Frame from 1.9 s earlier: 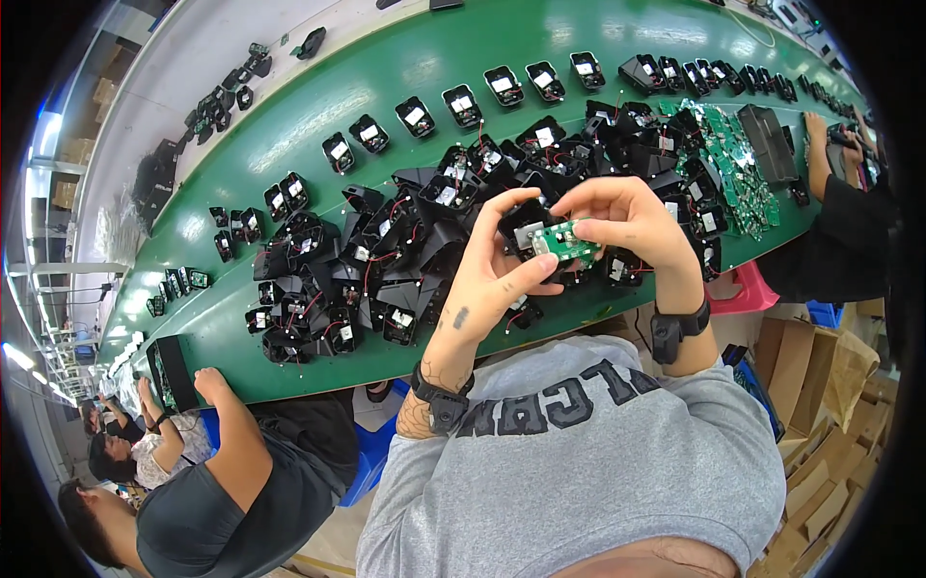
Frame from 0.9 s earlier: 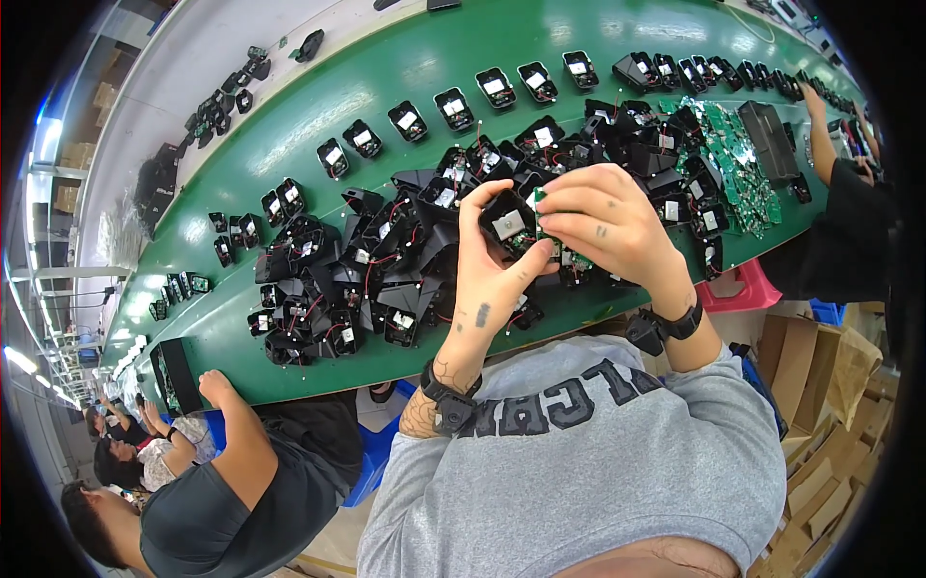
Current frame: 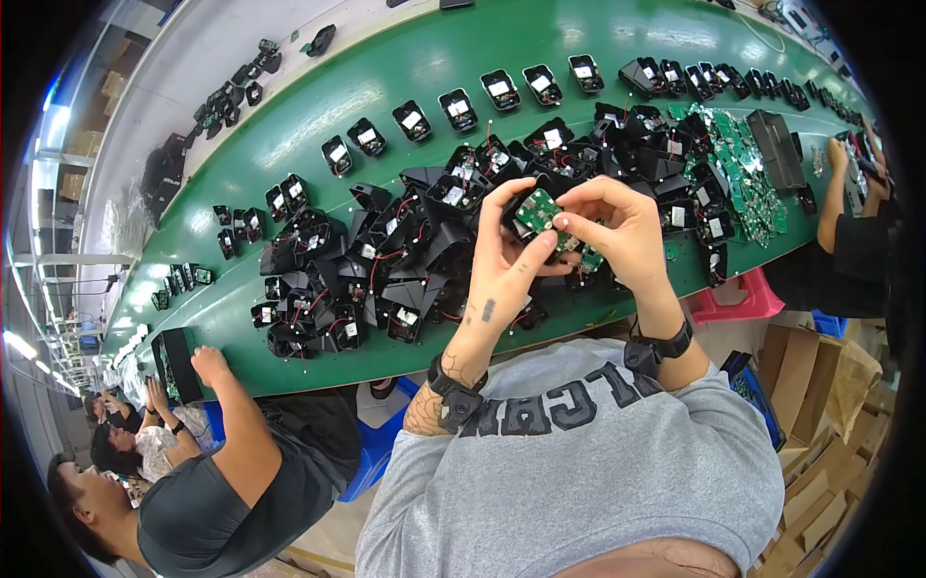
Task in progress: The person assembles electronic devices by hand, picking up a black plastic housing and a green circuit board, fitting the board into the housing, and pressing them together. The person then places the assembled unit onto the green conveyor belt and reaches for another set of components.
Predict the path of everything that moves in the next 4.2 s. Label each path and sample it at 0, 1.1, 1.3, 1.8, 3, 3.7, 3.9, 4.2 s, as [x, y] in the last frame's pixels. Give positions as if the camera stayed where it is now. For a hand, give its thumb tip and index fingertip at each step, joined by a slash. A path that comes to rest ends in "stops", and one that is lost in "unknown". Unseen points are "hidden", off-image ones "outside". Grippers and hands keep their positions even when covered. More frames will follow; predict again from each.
black plastic housing: [530, 217] [515, 221] [516, 223] [521, 227] [535, 226] [546, 221] [551, 222] [557, 226]
green circuit board: [541, 217] [547, 214] [547, 215] [551, 224] [544, 226] [547, 223] [551, 220] [558, 224]
left hand: [558, 238]/[529, 184] [548, 227]/[538, 187] [547, 228]/[543, 191] [548, 236]/[549, 202] [545, 241]/[532, 180] [554, 256]/[528, 173] [557, 246]/[538, 179] [557, 244]/[549, 191]
right hand: [565, 223]/[560, 200] [560, 223]/[558, 223] [561, 222]/[561, 226] [556, 231]/[555, 219] [563, 233]/[564, 225] [562, 230]/[551, 181] [562, 227]/[554, 181] [559, 231]/[558, 193]

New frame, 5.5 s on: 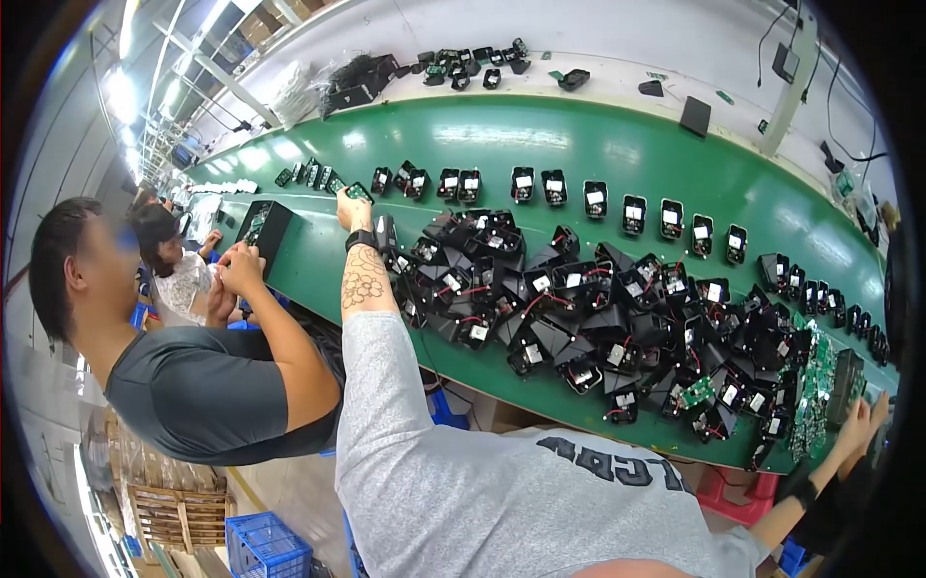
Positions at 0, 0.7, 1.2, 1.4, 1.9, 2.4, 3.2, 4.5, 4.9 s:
black plastic housing: [380, 181] [380, 178] [444, 156] [622, 274] [691, 317] [687, 313] [690, 318] [696, 337] [694, 335]
green circuit board: hidden [845, 470] [773, 345] [706, 330] [709, 339] [700, 333] [692, 335] [703, 343] [703, 338]
left hand: [359, 197]/[349, 186] [377, 181]/[367, 175] [426, 163]/[427, 153] [608, 271]/[614, 235] [677, 324]/[692, 289] [679, 328]/[688, 291] [687, 328]/[691, 292] [691, 352]/[710, 343] [692, 346]/[704, 332]
right hand: [856, 399]/[856, 398] [835, 468]/[837, 463] [776, 356]/[775, 346] [719, 342]/[715, 343] [722, 348]/[714, 351] [714, 346]/[706, 350] [707, 349]/[717, 333] [693, 358]/[691, 350] [695, 353]/[696, 353]

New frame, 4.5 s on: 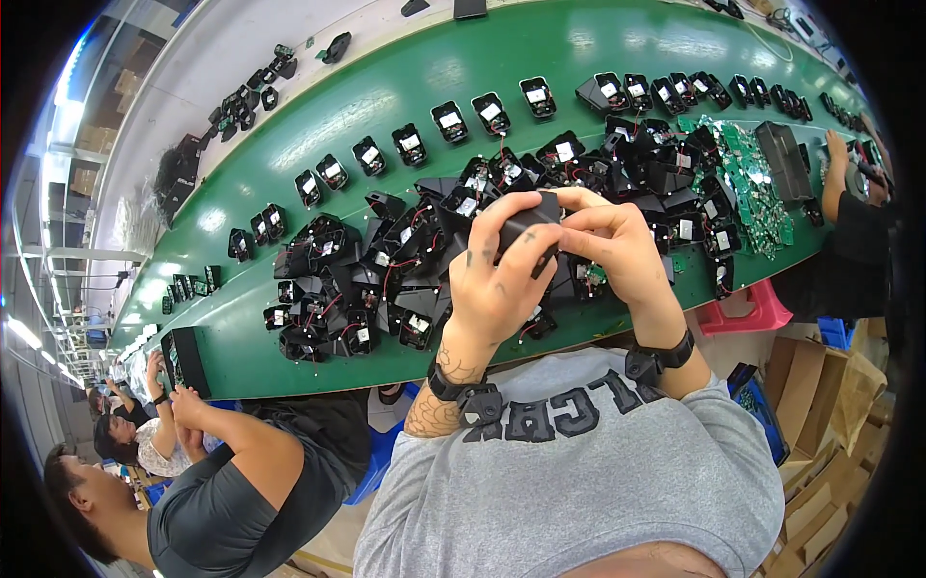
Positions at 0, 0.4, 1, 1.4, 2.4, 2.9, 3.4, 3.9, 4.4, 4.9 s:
black plastic housing: [527, 228] [519, 228] [510, 226] [524, 222] [545, 226] [558, 233] [548, 228] [243, 181] [255, 215] [265, 221]
green circuit board: [561, 220] [555, 214] [546, 214] [553, 229] [553, 230] [559, 233] [547, 227] [244, 178] [255, 212] [264, 219]
left hand: [547, 240]/[548, 224] [542, 234]/[531, 217] [541, 227]/[494, 195] [541, 253]/[521, 186] [551, 244]/[544, 189] [563, 263]/[547, 187] [550, 244]/[553, 194] [277, 167]/[266, 148] [274, 208]/[261, 197] [237, 213]/[227, 211]
right hand: [558, 241]/[552, 234] [556, 235]/[555, 237] [561, 230]/[564, 202] [568, 229]/[567, 219] [570, 233]/[579, 224] [563, 228]/[552, 185] [557, 231]/[547, 187] [764, 173]/[756, 156] [775, 209]/[777, 205] [775, 204]/[779, 204]

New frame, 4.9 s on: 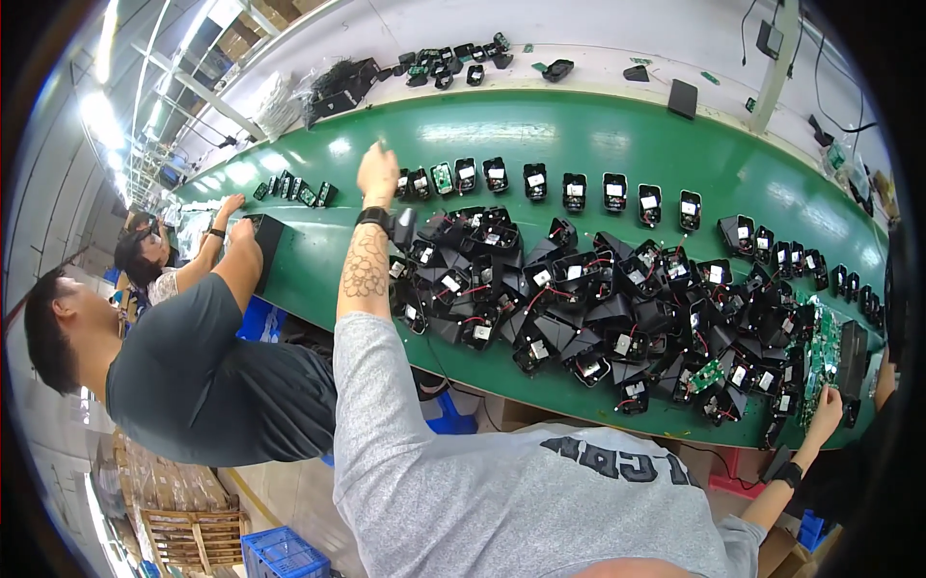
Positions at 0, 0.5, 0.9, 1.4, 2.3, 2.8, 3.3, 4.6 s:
black plastic housing: [375, 186] [382, 187] [360, 162] [674, 302] [654, 306] [663, 308] [678, 325] [679, 331]
green circuit board: hidden hidden [840, 379] [740, 383] [730, 355] [690, 339] [689, 348] [692, 337]
left hand: [390, 155]/[379, 148] [382, 192]/[368, 180] [355, 163]/[356, 144] [680, 327]/[678, 254] [668, 331]/[664, 276] [675, 337]/[682, 290] [673, 347]/[702, 306] [688, 344]/[690, 295]
right hand: [828, 387]/[830, 388] [844, 388]/[847, 383] [839, 379]/[847, 371] [765, 364]/[761, 339] [733, 326]/[720, 314] [711, 327]/[707, 316] [705, 332]/[705, 324] [700, 371]/[713, 365]

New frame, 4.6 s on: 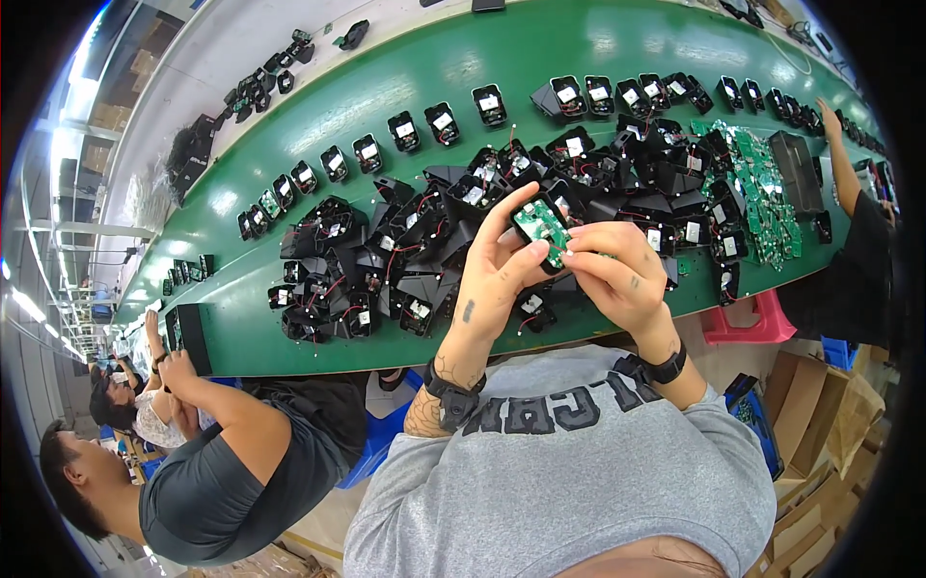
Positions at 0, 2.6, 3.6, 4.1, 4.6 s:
black plastic housing: [538, 228] [509, 224] [521, 235] [534, 236] [534, 238]
left hand: [540, 241]/[529, 188] [538, 251]/[521, 193] [541, 266]/[536, 211] [538, 261]/[527, 196] [542, 261]/[528, 198]
right hand: [576, 262]/[579, 253] [545, 246]/[546, 241] [549, 258]/[557, 248] [560, 251]/[560, 219] [550, 247]/[552, 223]

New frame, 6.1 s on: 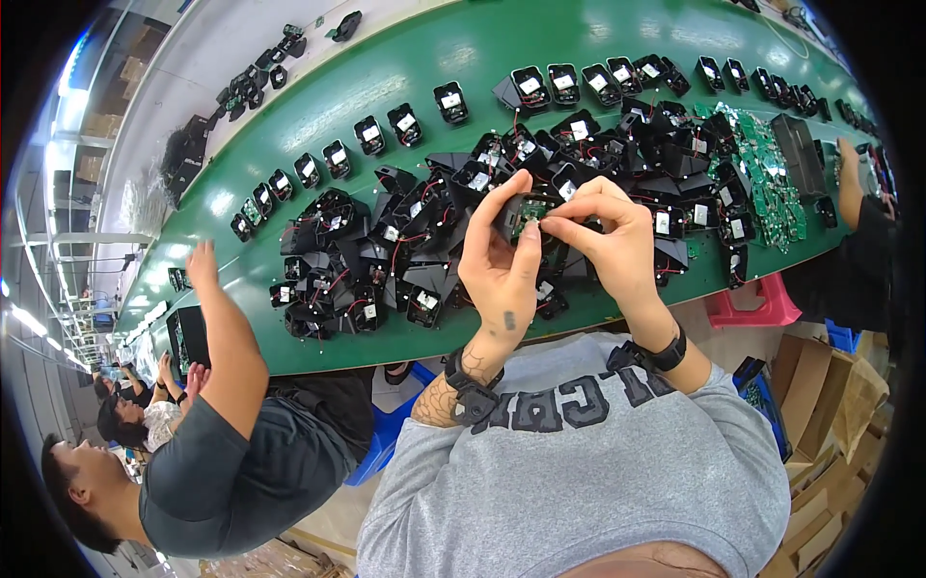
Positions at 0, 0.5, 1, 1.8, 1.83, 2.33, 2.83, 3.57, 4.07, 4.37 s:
black plastic housing: [527, 218] [521, 211] [525, 214] [533, 213] [536, 212] [547, 245] [521, 236] [253, 219] [222, 247] [233, 261]
green circuit board: [532, 215] [520, 211] [525, 213] [534, 213] [537, 212] [547, 245] [521, 234] [253, 217] [220, 245] [231, 260]
left hand: [532, 225]/[507, 179] [516, 220]/[493, 175] [528, 224]/[500, 176] [539, 225]/[521, 178] [544, 226]/[528, 180] [552, 255]/[554, 207] [524, 244]/[526, 191] [258, 226]/[260, 205] [224, 255]/[206, 259] [237, 260]/[225, 263]
right hand: [554, 229]/[556, 215] [547, 241]/[546, 222] [557, 230]/[560, 215] [563, 237]/[568, 220] [565, 241]/[570, 224] [567, 253]/[596, 218] [703, 193]/[699, 192] [743, 123]/[760, 132] [799, 137]/[796, 132] [849, 236]/[846, 224]

